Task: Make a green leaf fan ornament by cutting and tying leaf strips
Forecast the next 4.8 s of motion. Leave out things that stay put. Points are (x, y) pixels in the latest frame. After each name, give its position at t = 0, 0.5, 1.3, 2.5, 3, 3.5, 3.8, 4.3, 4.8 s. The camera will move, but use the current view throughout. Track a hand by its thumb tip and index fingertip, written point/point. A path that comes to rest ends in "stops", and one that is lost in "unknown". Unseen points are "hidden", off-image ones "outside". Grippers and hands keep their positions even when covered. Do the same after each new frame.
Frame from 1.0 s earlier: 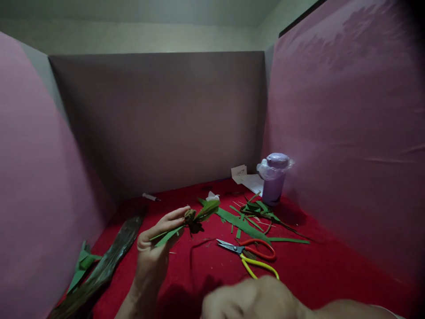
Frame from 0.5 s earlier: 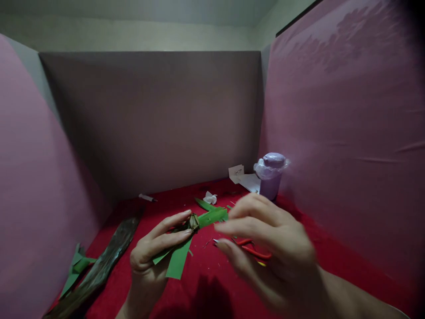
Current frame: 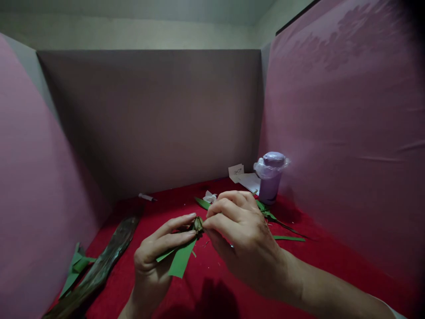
green leaf butterfly-shaped ornament: (197, 229) (201, 236) (200, 240) (198, 237) (199, 242) (200, 245) (203, 246) (203, 240) (203, 245)
left hand: (190, 247)/(197, 236) (186, 243)/(190, 223) (189, 237)/(198, 230) (186, 235)/(193, 232) (188, 233)/(191, 233) (187, 232)/(192, 236) (187, 233)/(193, 224) (182, 225)/(179, 208) (191, 230)/(189, 228)
right hand: (210, 223)/(208, 231) (208, 224)/(207, 231) (204, 229)/(204, 234) (206, 229)/(206, 232) (205, 231)/(205, 235) (204, 230)/(204, 235) (206, 228)/(206, 234) (208, 219)/(210, 226) (208, 216)/(210, 222)

